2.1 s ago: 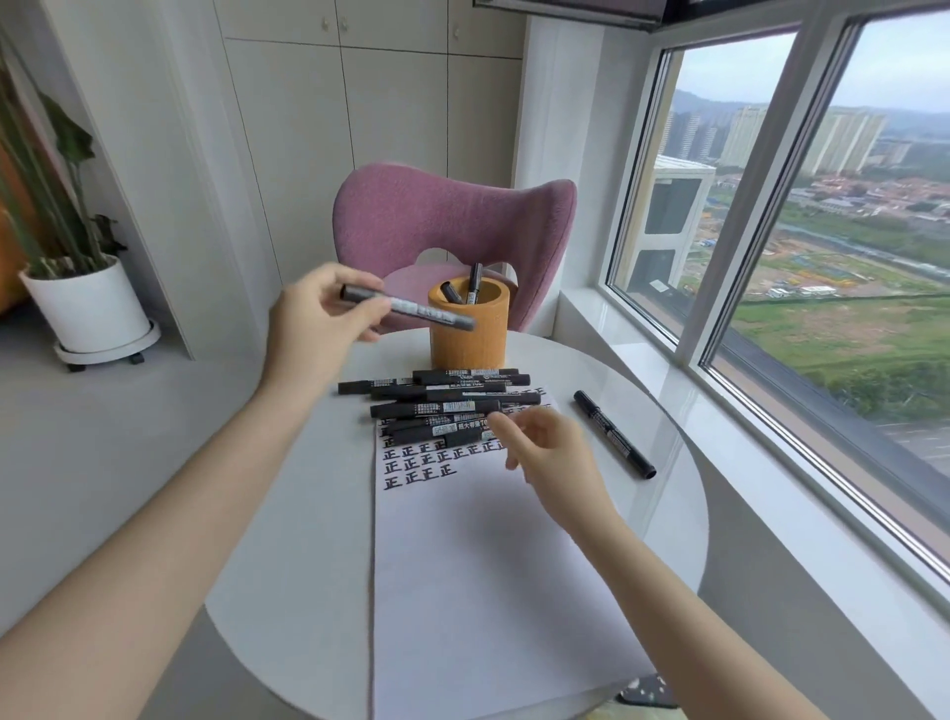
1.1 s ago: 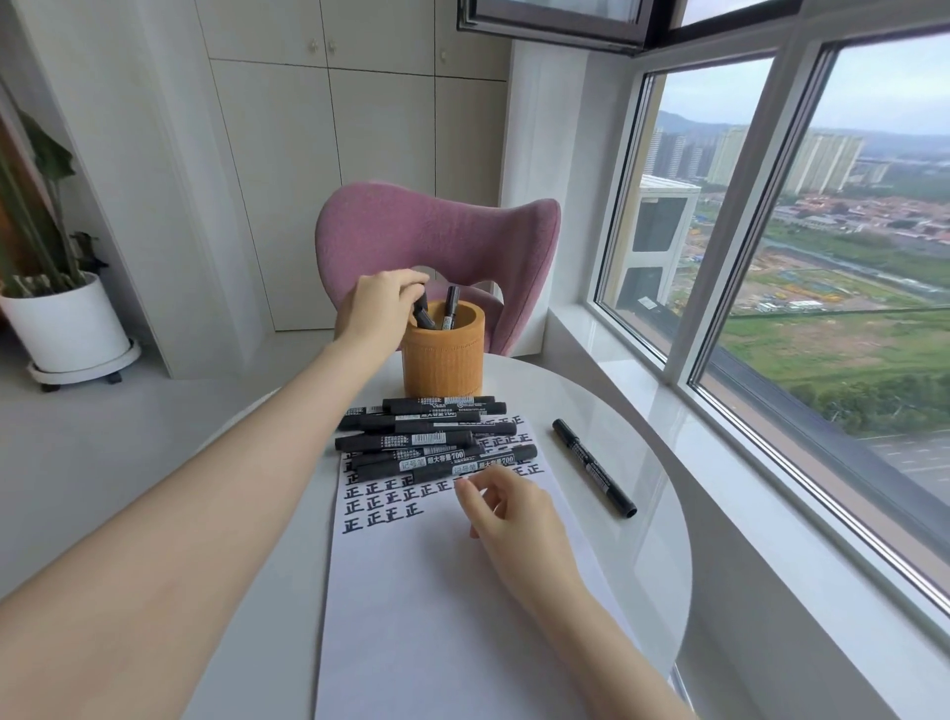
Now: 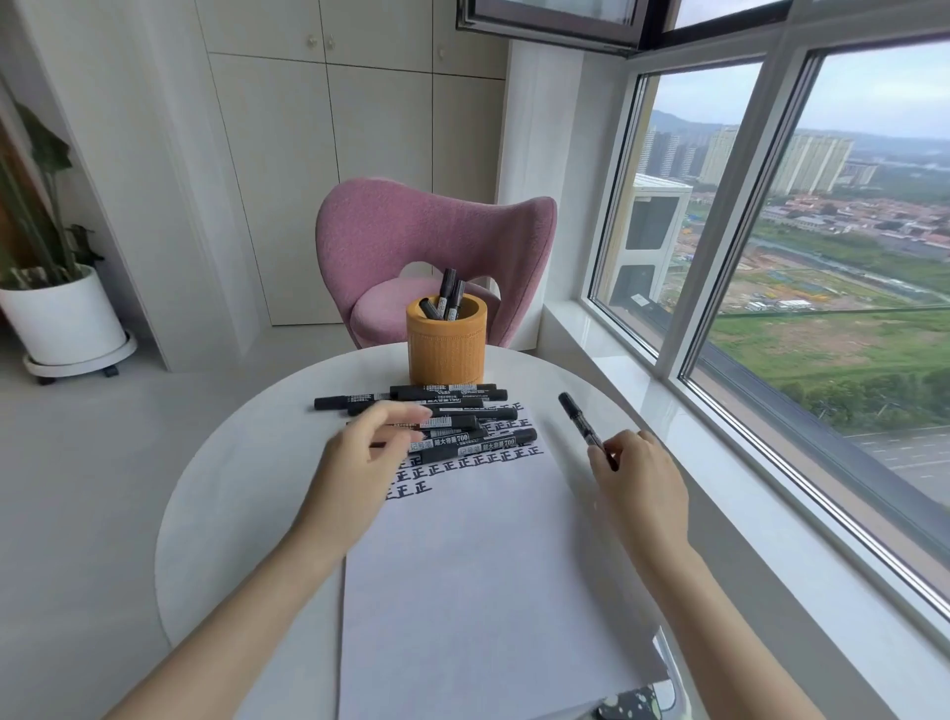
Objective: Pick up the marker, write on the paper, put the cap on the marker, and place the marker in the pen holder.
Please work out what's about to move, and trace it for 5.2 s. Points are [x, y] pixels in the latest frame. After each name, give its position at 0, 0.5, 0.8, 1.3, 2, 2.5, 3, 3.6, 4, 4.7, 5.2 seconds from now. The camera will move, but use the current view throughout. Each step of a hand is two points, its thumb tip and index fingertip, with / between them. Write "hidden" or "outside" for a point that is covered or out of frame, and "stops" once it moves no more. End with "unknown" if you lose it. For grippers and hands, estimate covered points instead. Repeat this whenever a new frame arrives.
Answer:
black marker: [592, 436] [452, 451] [460, 467] [452, 452] [507, 433] [491, 444] stops
black marker cap: [568, 405] [414, 421] [403, 485] [407, 485] [370, 500] [382, 535] stops
left hand: [400, 434]/[430, 417] [432, 450]/[411, 393] [426, 486]/[425, 474] [433, 468]/[432, 491] [394, 499]/[393, 488] [413, 546]/[404, 527] stops
right hand: [601, 446]/[605, 462] [479, 475]/[476, 481] [484, 452]/[484, 463] [448, 427]/[448, 451] [477, 423]/[511, 435] [460, 439]/[483, 472] [452, 441]/[465, 480] [453, 441]/[475, 472] [455, 442]/[477, 471] [458, 447]/[479, 477] [452, 444]/[471, 479]

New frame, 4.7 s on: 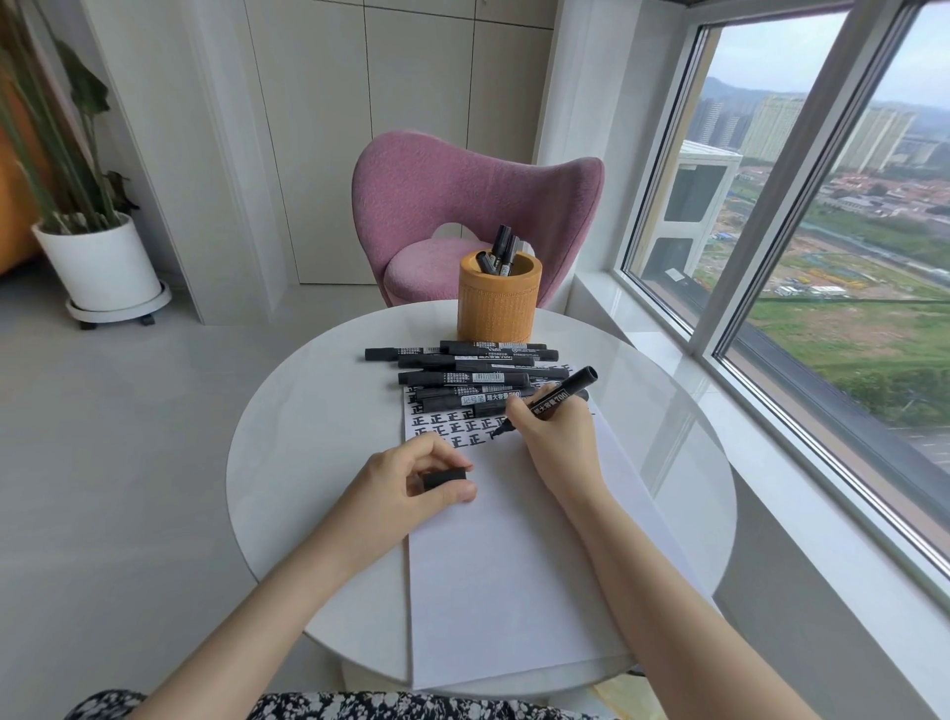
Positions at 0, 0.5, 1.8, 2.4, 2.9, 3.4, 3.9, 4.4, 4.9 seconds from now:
black marker: [543, 402] [541, 403] [553, 401] [555, 406] [524, 417] [515, 389] [474, 228] [497, 252] [507, 256]
black marker cap: [444, 478] [445, 478] [445, 478] [438, 446] [464, 441] [458, 412] [429, 215] [485, 230] hidden
left hand: [474, 488]/[465, 473] [475, 487]/[465, 471] [474, 489]/[465, 472] [468, 452]/[453, 437] [488, 449]/[474, 439] [475, 411]/[476, 401] [450, 217]/[456, 210] [500, 241]/[498, 227] [517, 252]/[526, 242]
right hand: [514, 402]/[535, 432] [508, 398]/[526, 433] [524, 405]/[540, 420] [523, 382]/[557, 424] [504, 405]/[524, 433] [479, 372]/[508, 422] [514, 396]/[520, 428] [518, 403]/[514, 428] [521, 404]/[518, 425]

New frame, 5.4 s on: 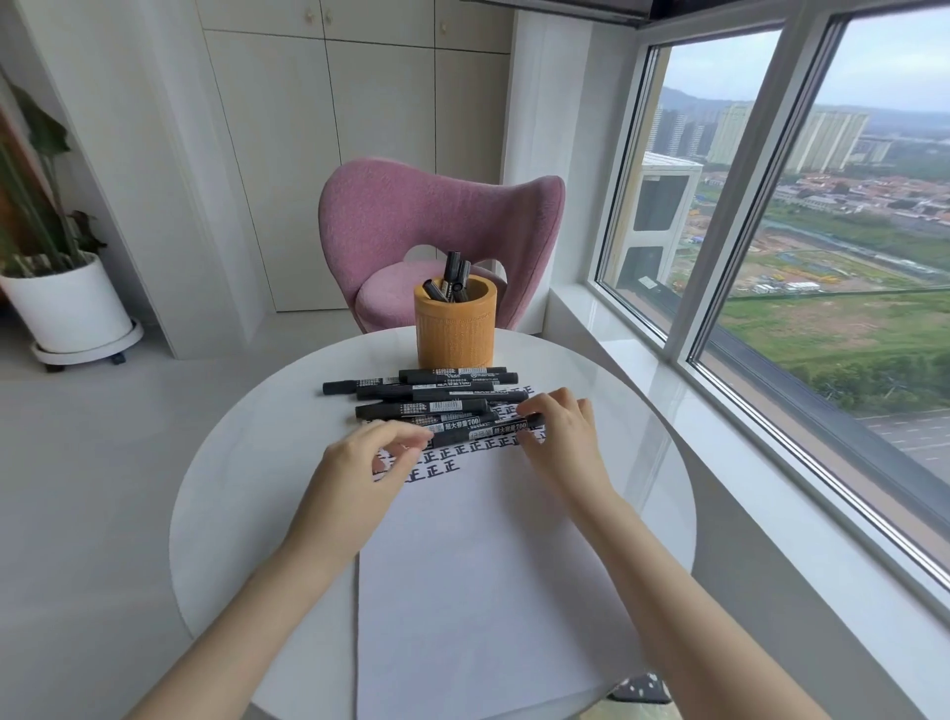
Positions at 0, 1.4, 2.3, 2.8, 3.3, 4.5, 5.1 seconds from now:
black marker: [485, 430] [470, 421] [503, 414] [512, 422] [515, 426] stops
black marker cap: [448, 438] [422, 452] [405, 467] [420, 515] stops
left hand: [417, 449]/[438, 440] [447, 435]/[444, 467] [413, 438]/[429, 450] [451, 529]/[436, 507] stops
right hand: [526, 429]/[520, 408] [462, 404]/[463, 410] [493, 397]/[520, 410] [481, 414]/[503, 446] [487, 418]/[509, 442] [491, 425]/[512, 443] [494, 424]/[518, 445]

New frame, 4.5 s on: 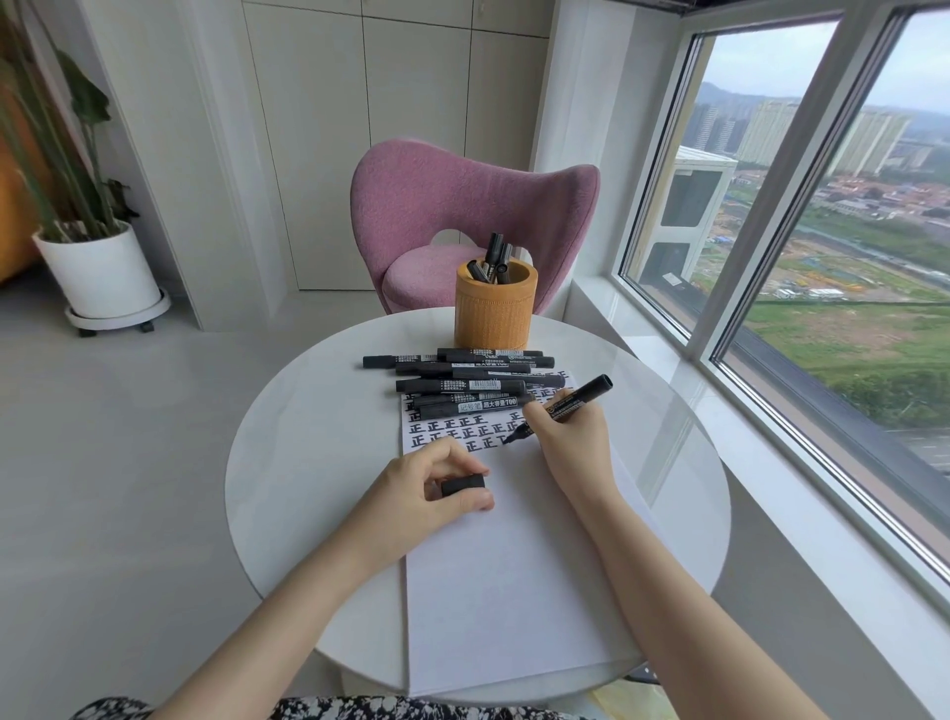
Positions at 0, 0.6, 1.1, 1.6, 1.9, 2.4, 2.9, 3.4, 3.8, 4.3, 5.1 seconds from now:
black marker: [558, 410] [559, 409] [555, 410] [554, 411] [563, 409] [571, 400] [538, 420] [505, 421] [467, 378] [480, 227] [506, 269]
black marker cap: [462, 484] [461, 483] [461, 484] [461, 484] [462, 483] [455, 469] [446, 453] [455, 450] [421, 377] [449, 202] hidden
left hand: [498, 494]/[487, 474] [494, 494]/[481, 479] [492, 495]/[481, 480] [489, 494]/[480, 478] [490, 494]/[478, 477] [495, 476]/[480, 458] [468, 460]/[454, 442] [457, 453]/[452, 455] [428, 375]/[431, 370] [471, 215]/[456, 194] [504, 240]/[511, 233]
right hand: [531, 405]/[553, 422] [534, 404]/[560, 424] [528, 406]/[551, 425] [528, 409]/[550, 427] [536, 408]/[558, 430] [535, 386]/[566, 421] [507, 409]/[544, 433] [466, 412]/[494, 452] [507, 373]/[503, 407] [548, 391]/[533, 417] [542, 410]/[534, 432]

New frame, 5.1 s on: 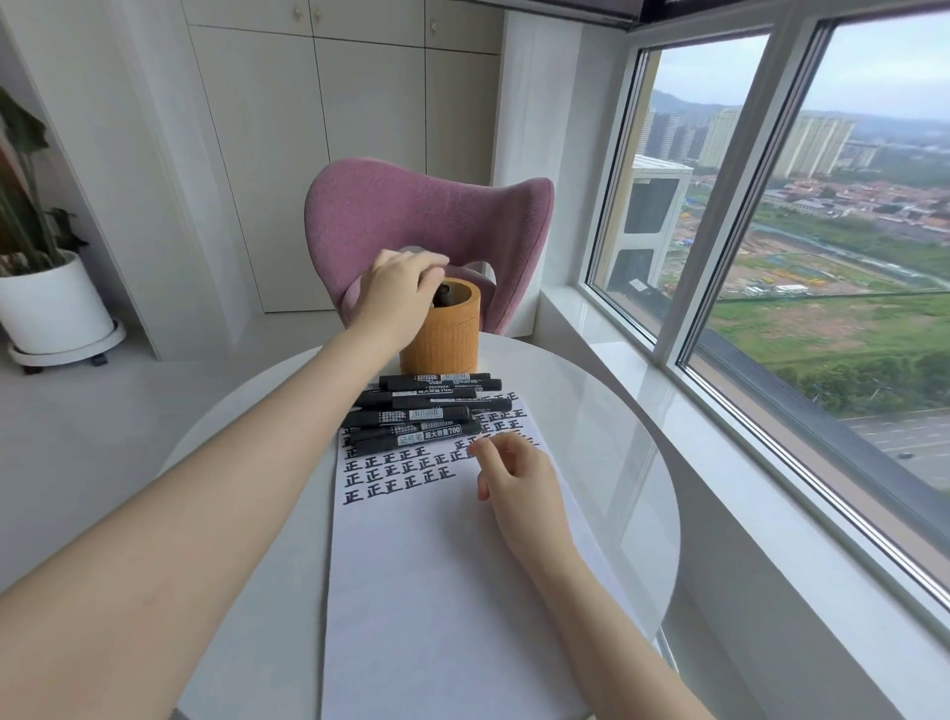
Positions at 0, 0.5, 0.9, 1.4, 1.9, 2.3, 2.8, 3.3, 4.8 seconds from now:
black marker: [407, 417] [407, 417] [405, 417] [442, 434] [458, 447] [455, 450] [454, 451] [513, 422] [510, 433]
black marker cap: [362, 420] [362, 420] [361, 421] [389, 440] [409, 473] [405, 477] [399, 487] [393, 497] [413, 529]
left hand: [437, 263]/[447, 255] [359, 414]/[368, 395] [363, 432]/[367, 413] [390, 448]/[397, 433] [434, 458]/[437, 482] [437, 459]/[430, 496] [430, 459]/[424, 495] [399, 466]/[420, 475] [436, 537]/[426, 524]
right hand: [482, 441]/[476, 463] [479, 446]/[470, 461] [478, 449]/[469, 462] [465, 411]/[463, 445] [452, 423]/[454, 458] [446, 425]/[439, 468] [443, 427]/[438, 469] [476, 406]/[519, 439] [476, 423]/[492, 454]

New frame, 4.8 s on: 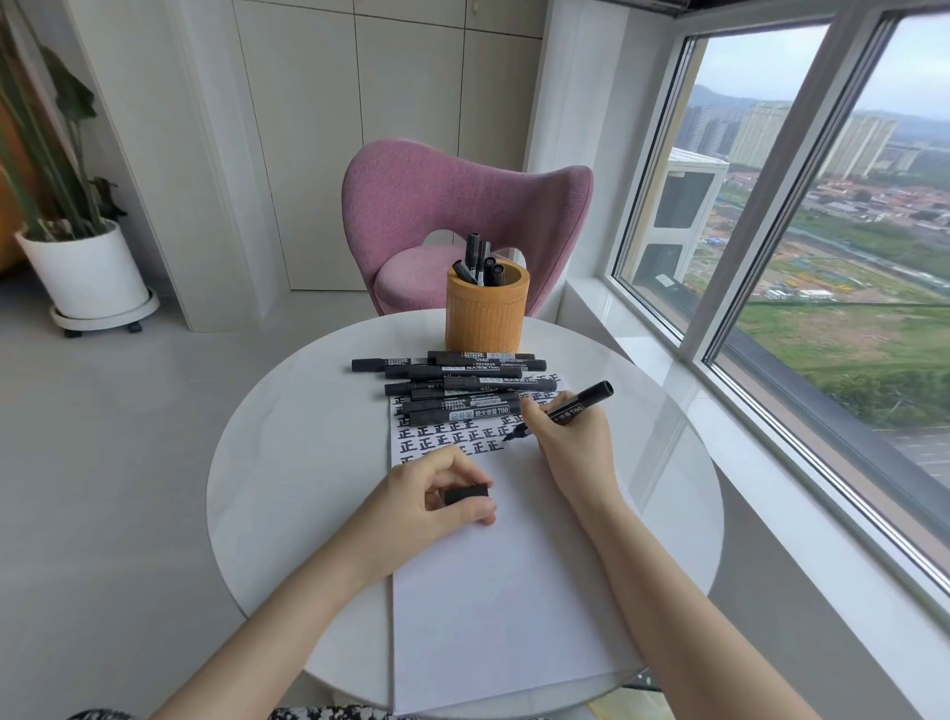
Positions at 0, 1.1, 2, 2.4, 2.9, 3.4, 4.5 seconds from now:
black marker: [558, 411] [566, 412] [561, 414] [563, 414] [570, 412] [576, 410] [498, 427]
black marker cap: [466, 494] [466, 494] [465, 494] [465, 494] [464, 494] [452, 464] [443, 448]
left hand: [493, 501]/[484, 488] [493, 503]/[483, 490] [492, 502]/[484, 490] [492, 504]/[483, 490] [492, 503]/[484, 489] [474, 473]/[470, 450] [451, 449]/[446, 451]
right hand: [527, 399]/[542, 429] [538, 408]/[555, 423] [531, 408]/[543, 427] [533, 409]/[548, 426] [543, 412]/[551, 423] [545, 376]/[550, 407] [464, 410]/[497, 442]

